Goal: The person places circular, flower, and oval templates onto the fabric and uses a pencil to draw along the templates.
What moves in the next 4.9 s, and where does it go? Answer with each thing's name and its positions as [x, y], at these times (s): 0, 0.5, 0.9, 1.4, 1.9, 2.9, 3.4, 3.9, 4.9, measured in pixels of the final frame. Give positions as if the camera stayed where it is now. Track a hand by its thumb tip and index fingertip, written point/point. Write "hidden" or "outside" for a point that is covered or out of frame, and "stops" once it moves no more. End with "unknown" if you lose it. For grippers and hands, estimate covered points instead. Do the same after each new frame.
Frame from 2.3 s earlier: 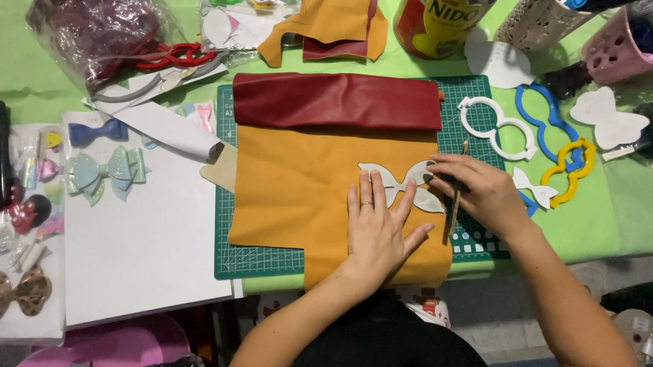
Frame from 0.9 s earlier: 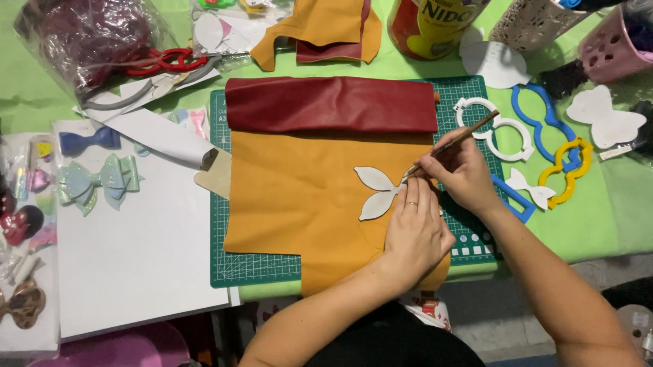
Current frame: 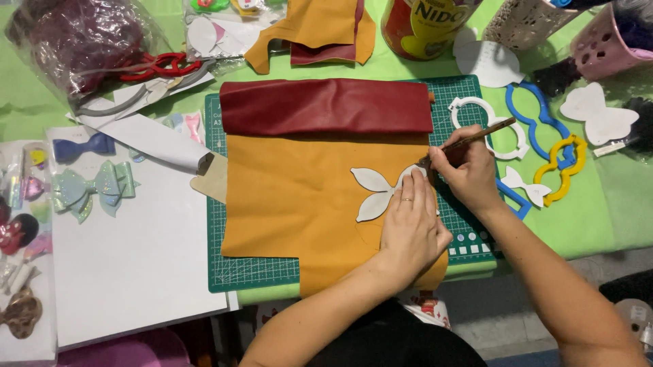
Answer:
brown pencil: [467, 141] [481, 142] [480, 148] [487, 153] [487, 158] [476, 155] [465, 167] [437, 182] [488, 203]
white four-petal flower template: [394, 191] [394, 190] [393, 190] [392, 192] [407, 193] [416, 193] [407, 196] [398, 194] [409, 193]
left hand: [441, 224]/[425, 179] [441, 224]/[426, 179] [440, 221]/[427, 185] [436, 215]/[427, 184] [420, 185]/[422, 180] [420, 218]/[435, 196] [400, 241]/[432, 213] [397, 241]/[421, 211] [401, 234]/[433, 208]
right hand: [432, 146]/[448, 144] [447, 145]/[462, 145] [446, 147]/[461, 148] [456, 147]/[469, 150] [453, 153]/[466, 155] [443, 154]/[457, 155] [438, 165]/[448, 165] [408, 189]/[421, 182] [448, 197]/[465, 200]

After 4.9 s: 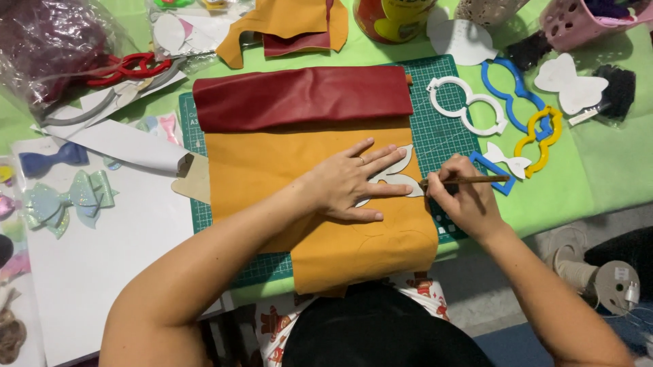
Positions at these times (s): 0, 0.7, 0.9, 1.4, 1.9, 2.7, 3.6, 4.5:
brown pencil: [465, 180] [484, 196] [483, 196] [476, 193] [487, 188] [454, 176] [429, 178] [428, 190]
right hand: [426, 178]/[443, 179] [449, 184]/[462, 188] [448, 186]/[462, 190] [439, 187]/[453, 189] [452, 179]/[464, 185] [419, 181]/[432, 181] [396, 180]/[409, 177] [394, 182]/[410, 184]

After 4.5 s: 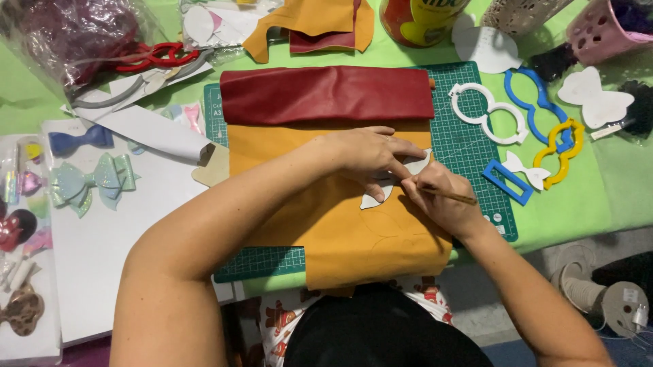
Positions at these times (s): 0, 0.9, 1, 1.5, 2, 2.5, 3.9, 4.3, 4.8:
brown pencil: [441, 193] [430, 189] [426, 190] [408, 199] [404, 195] [404, 197] [450, 147] [435, 168] [410, 182]
white four-petal flower template: [393, 180] [391, 182] [391, 182] [399, 174] [404, 171] [403, 170] [392, 174] [387, 177] [381, 173]
left hand: [381, 203]/[411, 187] [378, 207]/[409, 189] [378, 207]/[408, 189] [377, 202]/[415, 184] [375, 194]/[413, 184] [374, 193]/[415, 185] [358, 233]/[378, 199] [354, 238]/[376, 203] [352, 243]/[376, 203]
right hand: [407, 184]/[423, 186] [400, 180]/[413, 183] [400, 182]/[408, 186] [374, 201]/[387, 200] [367, 199]/[382, 198] [366, 202]/[381, 200] [424, 146]/[433, 142] [401, 165]/[413, 165] [378, 180]/[393, 178]

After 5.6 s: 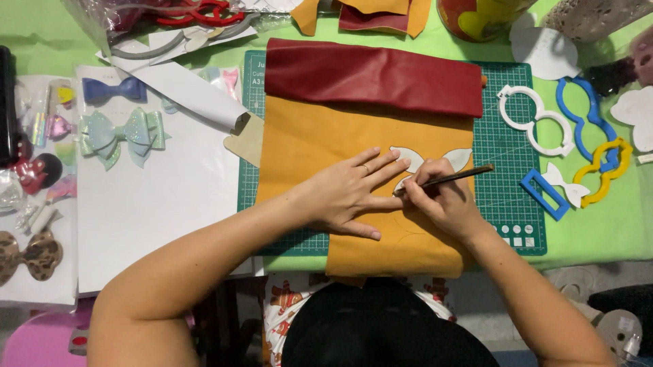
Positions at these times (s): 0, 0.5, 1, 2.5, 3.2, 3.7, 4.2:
brown pencil: [445, 179] [445, 177] [447, 180] [441, 147] [433, 140] [428, 133] [426, 131]
white four-petal flower template: [422, 169] [422, 168] [423, 167] [403, 164] [398, 165] [394, 155] [392, 156]
left hand: [382, 240]/[405, 203] [381, 242]/[402, 203] [381, 238]/[408, 201] [406, 222]/[416, 185] [436, 211]/[411, 179] [431, 209]/[410, 179] [429, 212]/[411, 180]
right hand: [404, 186]/[418, 183] [407, 190]/[421, 184] [408, 187]/[423, 181] [410, 157]/[424, 150] [406, 156]/[416, 146] [400, 154]/[410, 145] [395, 150]/[406, 143]

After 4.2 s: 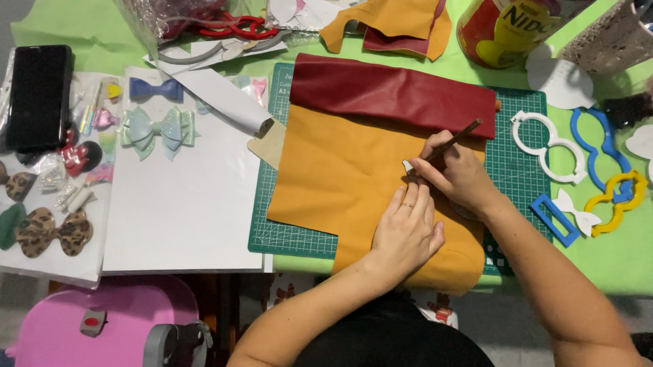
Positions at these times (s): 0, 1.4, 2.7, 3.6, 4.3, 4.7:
brown pencil: [445, 147] [571, 201] [472, 171] hidden [497, 85] [484, 104]
white four-petal flower template: [410, 168] [442, 186] [442, 180] [623, 156] [646, 182] [646, 182]
mustard fabric with rolled red end: [383, 165] [383, 165] [383, 165] [383, 165] [383, 165] [390, 179]
left hand: [443, 225]/[427, 193] [424, 194]/[424, 144] [440, 151]/[429, 127] [307, 287]/[300, 273] [354, 269]/[345, 260] [338, 257]/[329, 249]
right hand: [413, 163]/[425, 157] [561, 167]/[568, 154] [443, 199]/[454, 166] [628, 166]/[636, 143] [459, 115]/[460, 63] [445, 130]/[465, 107]

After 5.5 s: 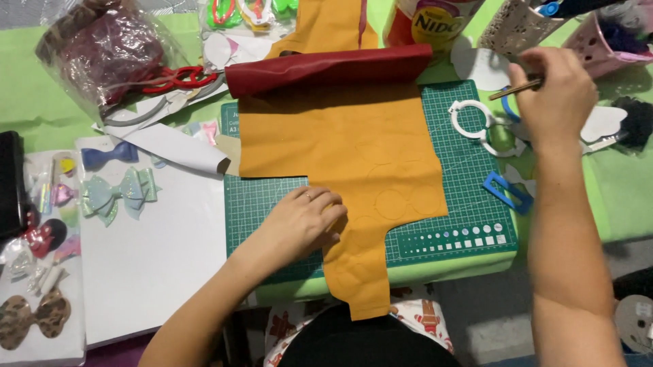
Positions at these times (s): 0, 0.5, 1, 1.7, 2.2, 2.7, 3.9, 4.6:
brown pencil: [522, 87] [527, 72] [540, 106] [496, 130] [476, 148] [478, 145] [530, 57] [501, 62]
mustard fabric with rolled red end: [344, 153] [362, 156] stops
white oval template: [483, 68] [487, 68] [486, 92] [437, 153] [433, 152] [432, 152] [499, 46] [489, 54]
left hand: [335, 238]/[340, 213] [342, 221]/[340, 202] [404, 155]/[393, 118] [417, 158]/[408, 118] [415, 161]/[409, 120] [416, 161]/[409, 119] [366, 133]/[365, 108] [293, 293]/[284, 262]
right hand: [512, 66]/[523, 57] [501, 65]/[511, 67] [512, 90]/[514, 78] [478, 107]/[462, 121] [439, 139]/[455, 142] [443, 134]/[457, 139] [527, 46]/[526, 39] [512, 67]/[530, 51]

